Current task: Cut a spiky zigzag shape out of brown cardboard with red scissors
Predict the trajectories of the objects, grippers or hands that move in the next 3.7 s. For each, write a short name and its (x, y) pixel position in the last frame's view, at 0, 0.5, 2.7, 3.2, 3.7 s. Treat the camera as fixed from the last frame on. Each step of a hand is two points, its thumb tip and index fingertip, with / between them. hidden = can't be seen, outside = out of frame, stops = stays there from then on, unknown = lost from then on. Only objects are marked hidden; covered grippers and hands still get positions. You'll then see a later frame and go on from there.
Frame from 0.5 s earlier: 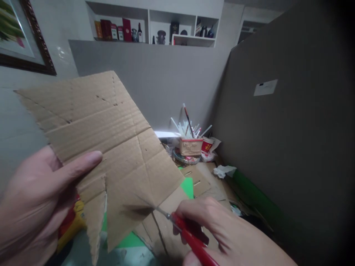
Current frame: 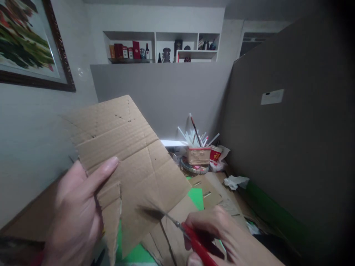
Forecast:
brown cardboard sheet: (130, 170) (126, 171) (140, 175) (135, 173) hidden
red-handled scissors: (187, 232) (183, 237) hidden (174, 235) (173, 233)
left hand: (120, 157)/(113, 150) (112, 144)/(100, 132) (131, 158)/(118, 143) (130, 156)/(113, 142) unknown
right hand: (186, 257)/(199, 261) (180, 260)/(211, 265) unknown

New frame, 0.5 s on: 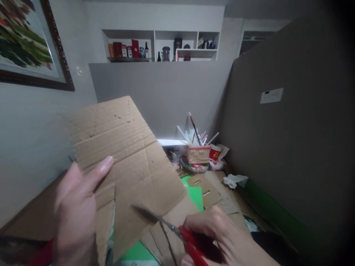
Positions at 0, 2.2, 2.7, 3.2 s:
brown cardboard sheet: (125, 170) (139, 174) (135, 173) hidden
red-handled scissors: (182, 235) hidden (173, 234) (172, 231)
left hand: (110, 143)/(99, 131) (130, 157)/(117, 142) (128, 156)/(112, 141) unknown

